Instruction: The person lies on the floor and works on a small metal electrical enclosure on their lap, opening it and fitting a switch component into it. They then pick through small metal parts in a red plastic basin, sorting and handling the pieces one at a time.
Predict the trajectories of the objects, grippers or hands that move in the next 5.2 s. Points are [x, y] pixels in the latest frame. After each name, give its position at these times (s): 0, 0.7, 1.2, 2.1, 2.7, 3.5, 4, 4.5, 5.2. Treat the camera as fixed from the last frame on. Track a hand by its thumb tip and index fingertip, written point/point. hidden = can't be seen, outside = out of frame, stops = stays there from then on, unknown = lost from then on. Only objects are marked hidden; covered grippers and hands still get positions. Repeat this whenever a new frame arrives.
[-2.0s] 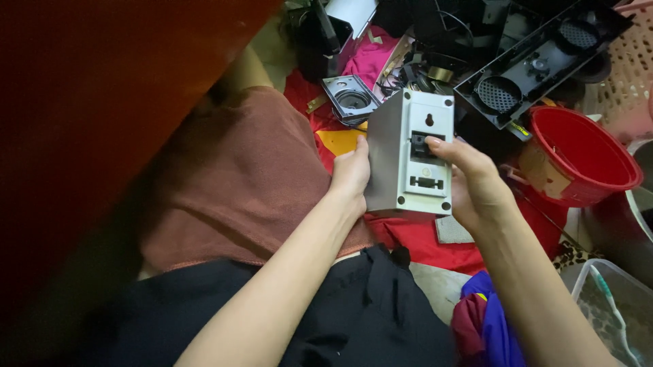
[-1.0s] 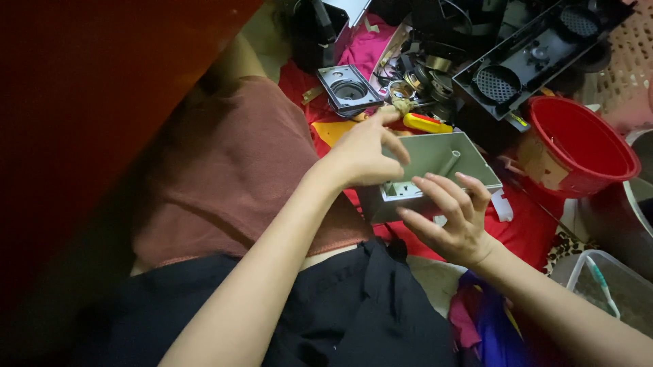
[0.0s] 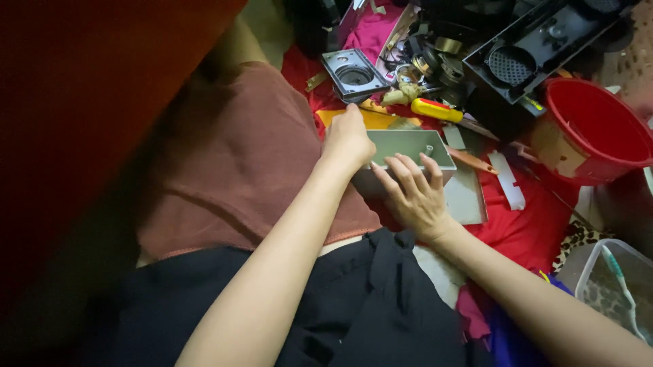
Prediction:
gray speaker enclosure box: [403, 161] [397, 169] [397, 170] [411, 175] [408, 175] [406, 172] [413, 169] [407, 173] [408, 171]
left hand: [364, 144]/[355, 115] [361, 173]/[362, 135] [366, 182]/[379, 141] [377, 174]/[392, 133] [409, 190]/[403, 196] [416, 171]/[407, 187] [426, 195]/[412, 194] [423, 202]/[421, 211] [414, 197]/[425, 199]
right hand: [388, 181]/[370, 163] [390, 182]/[400, 183] [396, 185]/[404, 189] [442, 151]/[436, 170] [452, 168]/[460, 170] [455, 167]/[471, 166] [454, 165]/[464, 173] [452, 163]/[463, 176] [456, 161]/[463, 170]

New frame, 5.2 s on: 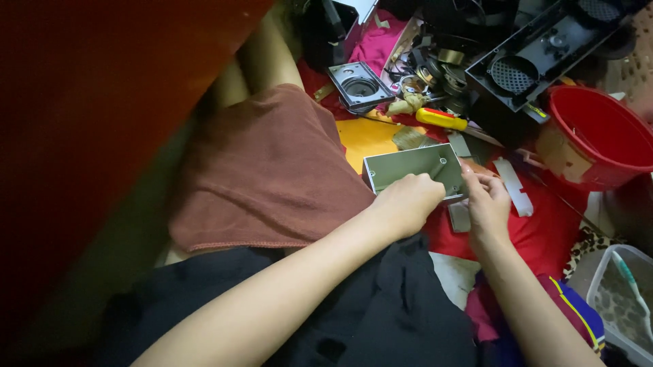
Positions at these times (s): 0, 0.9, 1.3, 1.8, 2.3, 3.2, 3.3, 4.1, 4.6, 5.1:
gray speaker enclosure box: [413, 175] [417, 175] [412, 158] [407, 159] [396, 134] [386, 163] [386, 163] hidden hidden hidden
red plastic basin: [598, 136] [605, 136] [603, 135] [633, 93] [471, 71] [389, 89] [393, 88] [413, 134] stops
left hand: [420, 201]/[430, 203] [417, 203]/[425, 203] [411, 177]/[418, 179] [410, 180]/[416, 182] [410, 162]/[413, 170] [272, 125]/[291, 112] [270, 127]/[277, 107] [385, 183]/[359, 96] stops
right hand: [462, 166]/[469, 175] [608, 142]/[558, 162] [583, 158]/[561, 151] [580, 138]/[566, 137] [485, 122]/[476, 126] [437, 137]/[457, 167] [429, 143]/[453, 169] [451, 176]/[475, 204] [449, 168]/[469, 200] [454, 153]/[457, 206]

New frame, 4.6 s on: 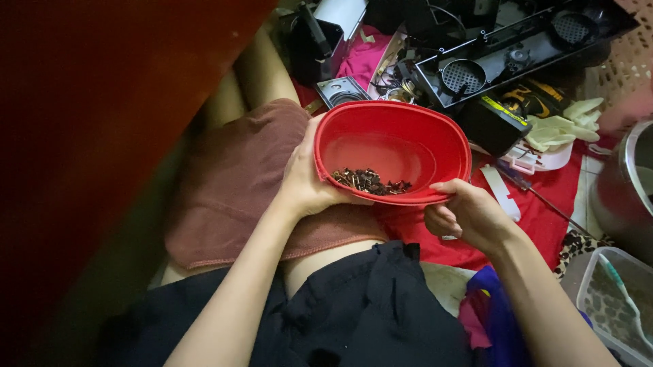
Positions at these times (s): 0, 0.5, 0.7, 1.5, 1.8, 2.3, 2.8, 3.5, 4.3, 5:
left hand: [371, 196]/[343, 112] [368, 197]/[343, 113] [364, 201]/[340, 119] [368, 198]/[349, 127] [372, 214]/[344, 122] [374, 199]/[348, 125] [367, 194]/[345, 126] [368, 201]/[345, 128] stops
right hand: [437, 183]/[458, 215] [441, 167]/[447, 220] [466, 154]/[460, 197] [470, 165]/[459, 179] [460, 172]/[453, 194] [460, 169]/[453, 191] [515, 136]/[520, 133] [392, 155]/[371, 158] [402, 172]/[387, 179] [438, 167]/[443, 163]

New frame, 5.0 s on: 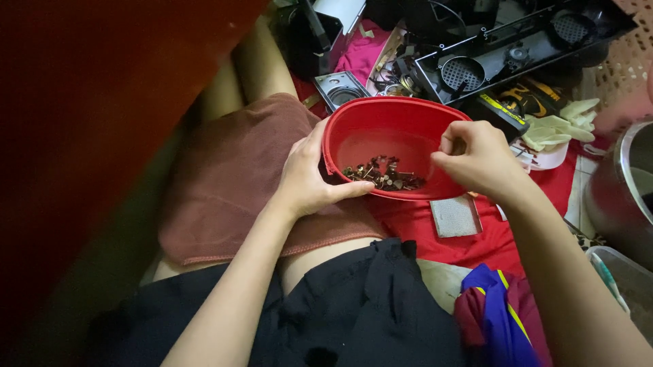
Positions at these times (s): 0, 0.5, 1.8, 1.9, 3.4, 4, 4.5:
right hand: [438, 164]/[443, 161] [433, 175]/[435, 166] [416, 164]/[424, 168] [427, 165]/[426, 167] [415, 176]/[407, 173] [419, 167]/[406, 173] [416, 172]/[411, 168]

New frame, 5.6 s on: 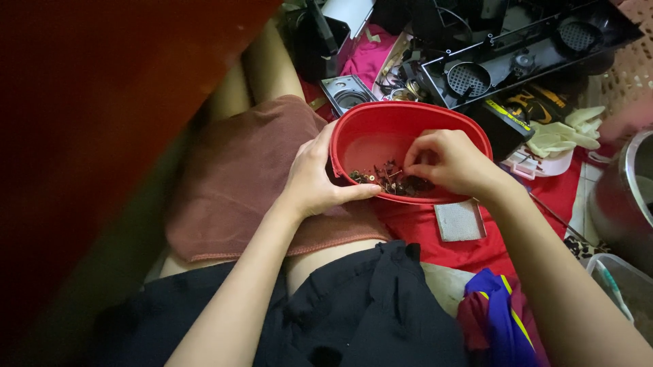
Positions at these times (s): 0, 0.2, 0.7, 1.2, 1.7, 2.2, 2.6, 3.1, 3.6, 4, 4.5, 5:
small metal screw: hidden hidden hidden [407, 150] [425, 153] [437, 142] hidden hidden hidden hidden hidden hidden
right hand: [410, 175]/[412, 171] [411, 176]/[408, 174] [402, 184]/[407, 181] [415, 152]/[413, 143] [425, 154]/[418, 130] [443, 140]/[427, 125] [444, 119]/[408, 123] [416, 139]/[403, 152] [412, 191]/[414, 189] [401, 162]/[385, 160] [418, 167]/[421, 161] [381, 177]/[374, 170]

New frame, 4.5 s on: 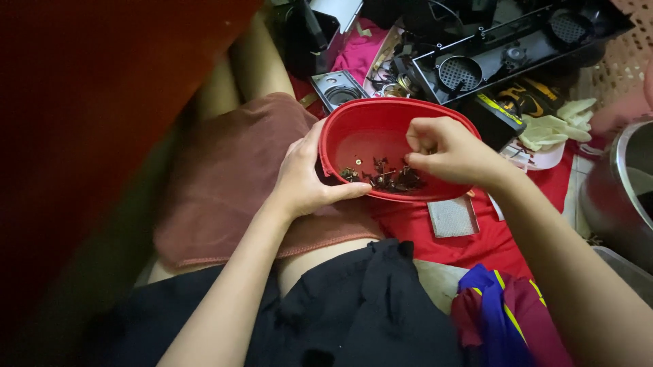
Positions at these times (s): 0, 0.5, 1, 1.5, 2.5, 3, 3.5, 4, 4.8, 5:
right hand: [411, 162]/[413, 156] [373, 173]/[366, 166] [370, 184]/[368, 178] [371, 182]/[363, 169] [375, 173]/[356, 160] [392, 172]/[379, 157] [351, 174]/[348, 167] [350, 171]/[349, 168] [409, 130]/[398, 115] [415, 126]/[404, 112]

